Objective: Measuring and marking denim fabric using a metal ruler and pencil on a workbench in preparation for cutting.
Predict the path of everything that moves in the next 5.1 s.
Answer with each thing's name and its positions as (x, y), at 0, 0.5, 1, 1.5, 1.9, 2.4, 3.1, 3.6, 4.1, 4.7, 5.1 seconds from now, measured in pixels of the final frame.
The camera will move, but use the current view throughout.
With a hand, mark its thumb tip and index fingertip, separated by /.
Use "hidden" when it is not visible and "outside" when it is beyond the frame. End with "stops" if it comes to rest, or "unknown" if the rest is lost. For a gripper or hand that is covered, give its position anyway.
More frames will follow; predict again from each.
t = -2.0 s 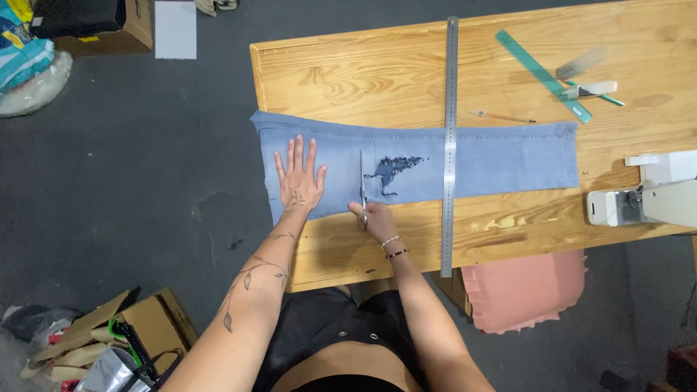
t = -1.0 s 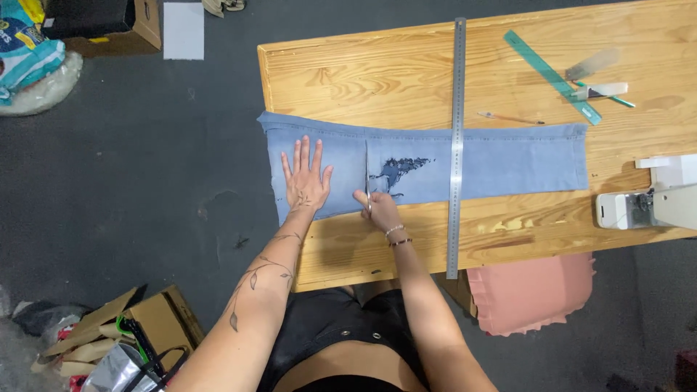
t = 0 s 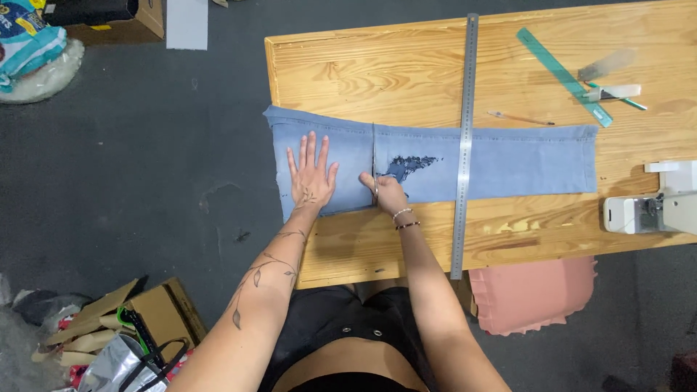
metal scissors: (375, 170) (374, 167) (373, 151) (372, 156) (372, 155) (372, 144) (413, 153) (405, 202) (527, 195) (511, 152) (527, 92)
left hand: (338, 163)/(328, 137) (338, 163)/(327, 137) (337, 162)/(327, 137) (337, 162)/(327, 137) (337, 162)/(327, 137) (337, 162)/(327, 137) (339, 163)/(327, 138) (357, 174)/(335, 141) (410, 194)/(395, 171) (428, 175)/(405, 168) (429, 176)/(407, 173)
right hand: (359, 174)/(373, 196) (358, 176)/(374, 196) (358, 156)/(368, 185) (356, 166)/(369, 187) (355, 165)/(370, 189) (356, 149)/(368, 176) (394, 160)/(395, 181) (379, 209)/(398, 201) (473, 179)/(488, 191) (490, 170)/(501, 173) (524, 111)/(527, 111)

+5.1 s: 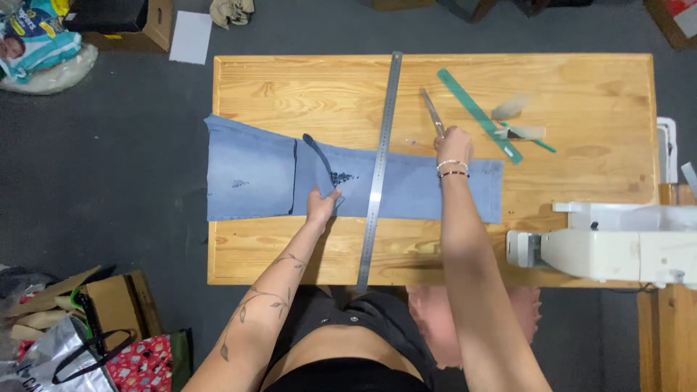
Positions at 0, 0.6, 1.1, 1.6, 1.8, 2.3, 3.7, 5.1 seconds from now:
long metal ruler: (380, 170) (380, 169) (411, 147) (359, 169) (355, 162) (377, 170) stops
ripped denim leg piece: (395, 186) (392, 180) (396, 177) (320, 207) (353, 234) (348, 237) (410, 243) (693, 123)
left hand: (340, 189)/(327, 186) (341, 188)/(330, 188) (342, 160)/(349, 149) (338, 161)/(343, 159) (319, 165)/(323, 168) (313, 180)/(314, 198) (397, 255)/(410, 208) unknown
right hand: (440, 141)/(444, 142) (375, 190)/(389, 176) (415, 182)/(426, 175) (369, 175)/(372, 165) (364, 166)/(367, 155) (410, 173)/(380, 161) (407, 239)/(408, 229) outside/(689, 141)

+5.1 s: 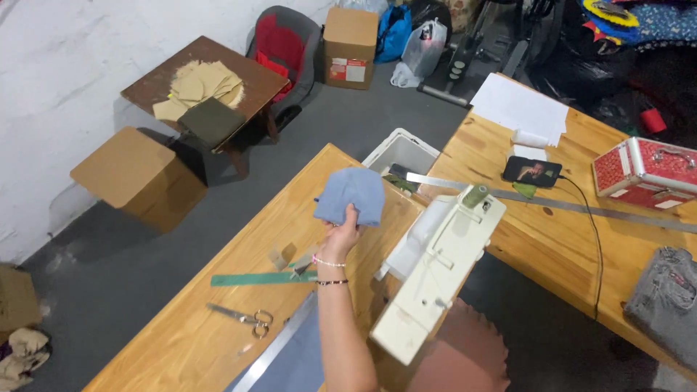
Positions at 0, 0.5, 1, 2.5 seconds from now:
long metal ruler: (272, 348) (272, 348) (272, 348) (251, 376)
ripped denim leg piece: (351, 196) (414, 152) hidden hidden
right hand: (351, 199)/(361, 205) (340, 182)/(357, 187) (321, 241)/(316, 256) (290, 339)/(281, 325)

